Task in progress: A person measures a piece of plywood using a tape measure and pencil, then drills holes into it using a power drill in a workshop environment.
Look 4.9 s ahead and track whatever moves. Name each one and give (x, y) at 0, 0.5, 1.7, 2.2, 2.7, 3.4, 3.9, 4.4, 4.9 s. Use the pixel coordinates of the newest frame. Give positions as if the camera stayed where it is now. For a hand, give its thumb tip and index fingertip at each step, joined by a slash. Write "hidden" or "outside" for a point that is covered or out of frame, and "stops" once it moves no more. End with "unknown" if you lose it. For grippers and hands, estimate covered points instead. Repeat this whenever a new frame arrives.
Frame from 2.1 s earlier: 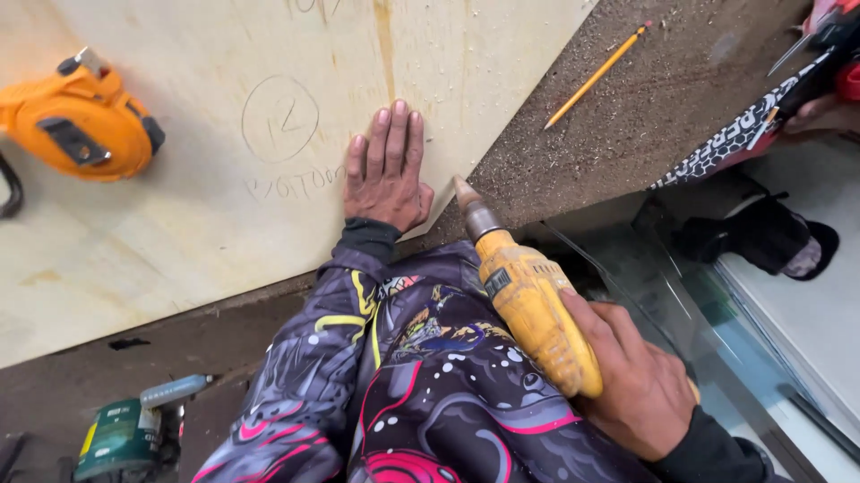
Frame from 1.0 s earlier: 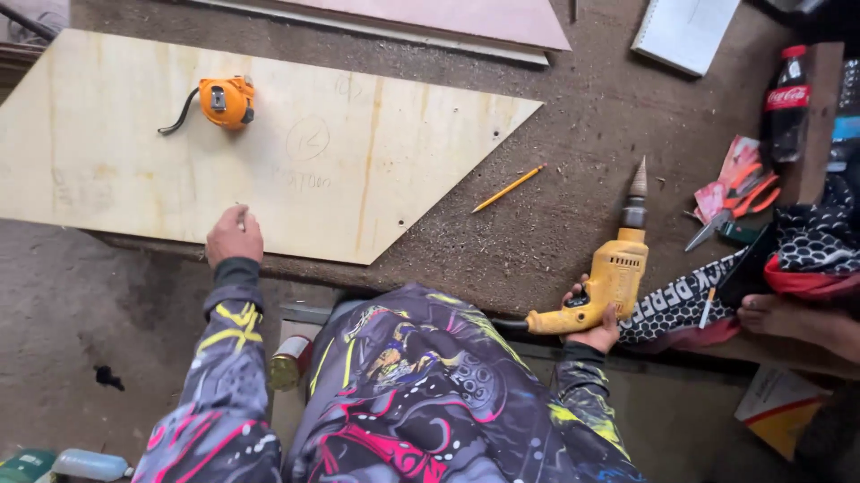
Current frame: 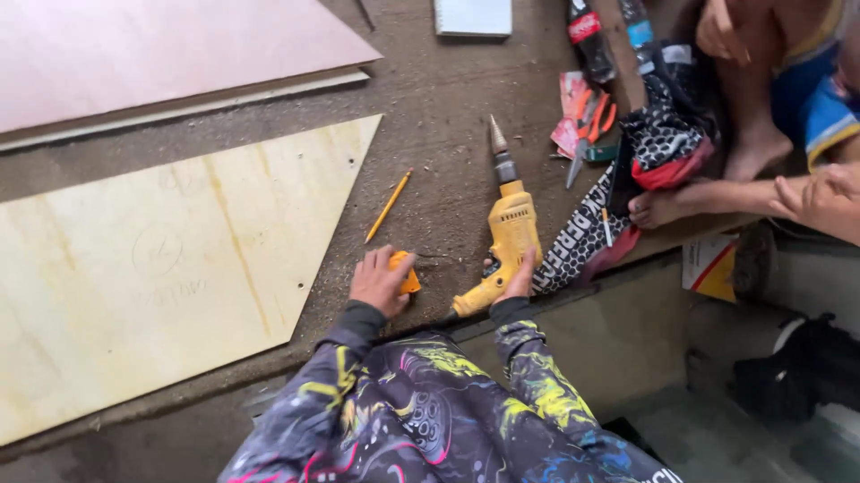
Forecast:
orange tape measure: (402, 272) (395, 265) (395, 265) (395, 265) (395, 265) (395, 265) (299, 312) (319, 337) (338, 318)
pale yellow trapezoid plywood panel: (101, 275) (101, 275) (90, 291) outside outside outside outside outside (13, 331)
yellow pencil: (388, 205) (388, 205) (388, 205) (388, 205) (388, 205) (388, 205) (388, 205) (377, 102) (353, 151)
left hand: (402, 299)/(408, 254) (249, 323)/(203, 306) (115, 363)/(128, 382) unknown
right hand: (532, 244)/(511, 245) (537, 239)/(528, 248) (141, 185)/(175, 146) outside (199, 326)/(206, 311) (355, 288)/(374, 271) (352, 290)/(354, 236) (393, 143)/(383, 122) (365, 175)/(369, 146)

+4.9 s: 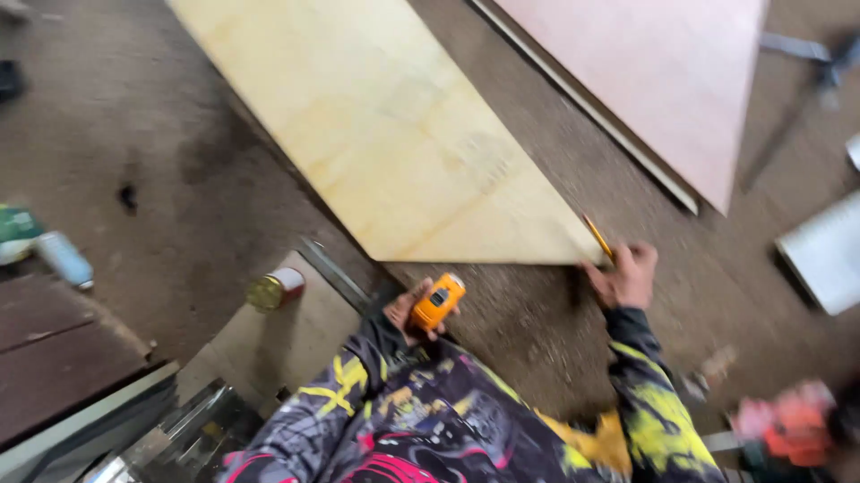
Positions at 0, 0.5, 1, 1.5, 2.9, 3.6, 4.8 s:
orange tape measure: (438, 301) (497, 325) (434, 309) (441, 313) (419, 347) (416, 346) (366, 282)
pale yellow trapezoid plywood panel: (356, 101) (479, 169) (479, 169) (479, 169) (479, 169) (479, 169) (432, 178)
yellow pencil: (599, 239) (586, 284) (630, 255) (663, 280) (604, 270) (600, 270) (602, 251)
left hand: (435, 284)/(450, 297) (537, 317)/(510, 310) (477, 264)/(456, 276) (479, 267)/(455, 276) (476, 328)/(451, 329) (474, 326)/(453, 329) (338, 234)/(355, 253)
right hand: (583, 259)/(613, 249) (572, 306)/(577, 300) (606, 269)/(612, 271) (645, 254)/(601, 267) (563, 267)/(566, 264) (559, 268)/(562, 265) (596, 255)/(598, 245)

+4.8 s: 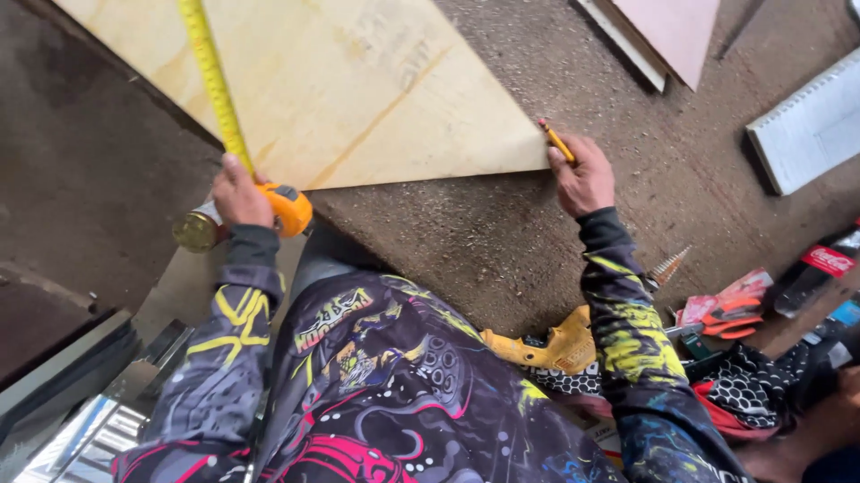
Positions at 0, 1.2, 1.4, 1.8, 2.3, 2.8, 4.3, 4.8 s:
orange tape measure: (285, 209) (305, 242) (308, 243) (310, 243) (311, 244) (310, 245) (247, 146) outside
pale yellow trapezoid plywood panel: (309, 67) outside stops
yellow pencil: (558, 142) (500, 119) (517, 113) (464, 161) (460, 152) (459, 156) (517, 224) (406, 177)
left hand: (224, 155)/(258, 177) (325, 182)/(316, 200) (328, 183)/(317, 202) (327, 181)/(317, 202) (328, 183)/(318, 203) (329, 183)/(317, 203) (331, 142)/(306, 143) (358, 48)/(317, 9)
right hand: (550, 149)/(552, 136) (477, 125)/(462, 137) (485, 116)/(461, 133) (416, 170)/(415, 159) (410, 168)/(414, 161) (411, 169)/(413, 162) (491, 225)/(479, 235) (387, 184)/(395, 183)

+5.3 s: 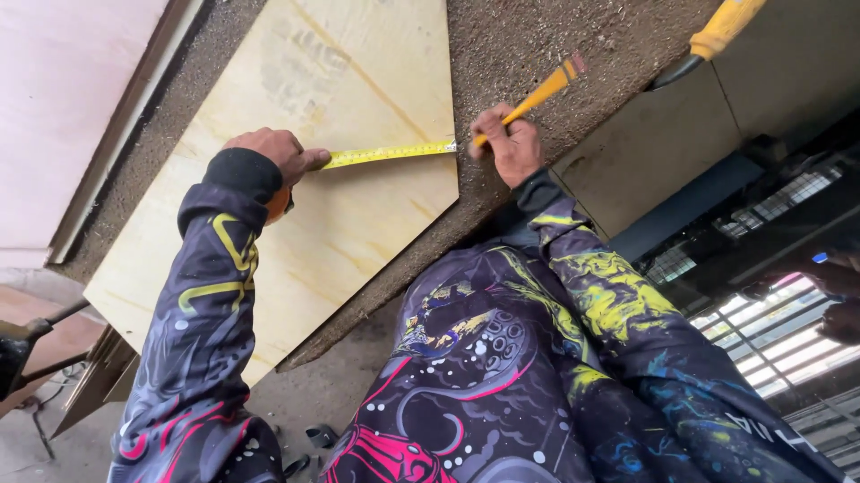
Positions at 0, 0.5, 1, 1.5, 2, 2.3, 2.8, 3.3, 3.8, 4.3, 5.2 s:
yellow power drill: (732, 19) (732, 19) (732, 19) (732, 19) (732, 19) (732, 19) (732, 19) (732, 19) (732, 19) (732, 19) outside
orange tape measure: (277, 203) (272, 206) (270, 206) (266, 209) (221, 59) (198, 43) (211, 61) (209, 50) (207, 45) (238, 105) (233, 222)
yellow pencil: (529, 101) (503, 124) (498, 128) (540, 101) outside outside outside outside outside outside outside
left hand: (329, 152)/(294, 176) (326, 150)/(293, 180) (325, 150)/(290, 187) (327, 153)/(289, 188) outside outside outside outside/(230, 5) outside/(229, 1) outside/(274, 27) (442, 166)/(372, 114)
right hand: (474, 119)/(470, 134) (453, 134)/(455, 129) (448, 136)/(451, 133) (482, 94)/(489, 96) outside outside outside outside outside outside outside

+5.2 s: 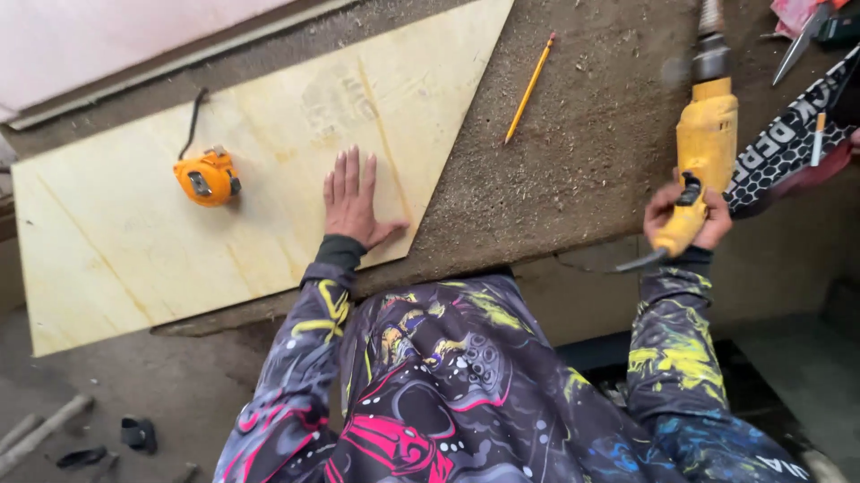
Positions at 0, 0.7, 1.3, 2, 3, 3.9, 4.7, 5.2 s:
yellow power drill: (705, 145) (500, 328) (484, 331) (444, 335) (461, 336) (471, 320) (471, 308) (481, 290)
left hand: (404, 223)/(370, 157) (425, 204)/(394, 134) (419, 196)/(392, 136) (393, 194)/(391, 136) (410, 194)/(396, 138) (400, 182)/(393, 134) (403, 184)/(394, 132) (415, 209)/(394, 133)
right hand: (700, 193)/(675, 173) (491, 392)/(531, 322) (466, 390)/(508, 316) (442, 411)/(451, 312) (451, 413)/(455, 286) (455, 352)/(451, 261) (483, 358)/(453, 252) (467, 359)/(473, 255)

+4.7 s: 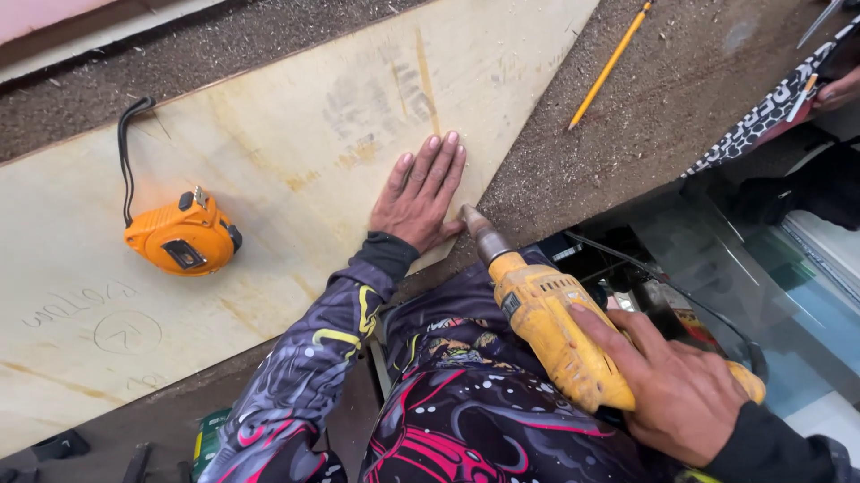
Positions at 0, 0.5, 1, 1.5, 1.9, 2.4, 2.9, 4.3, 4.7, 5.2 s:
yellow power drill: (554, 326) (585, 340) (683, 302) (758, 240) (830, 198) (788, 173) (778, 172) (729, 179) (740, 165) (721, 167)
pale yellow trapezoid plywood panel: (222, 235) (222, 235) (173, 257) (170, 274) (203, 257) stops
left hand: (468, 205)/(461, 146) (473, 224)/(462, 148) (446, 164)/(456, 81) (482, 126)/(469, 10) (563, 77)/outside (568, 67)/outside (579, 61)/outside (515, 53)/outside (511, 44)/outside (531, 40)/outside
right hand: (634, 412)/(580, 308) (642, 430)/(625, 324) (678, 397)/(706, 333) (773, 332)/(805, 234) outside (851, 281)/outside (848, 277)/(852, 141) (789, 277)/(799, 140) (809, 262)/(807, 123) (808, 256)/(792, 121)

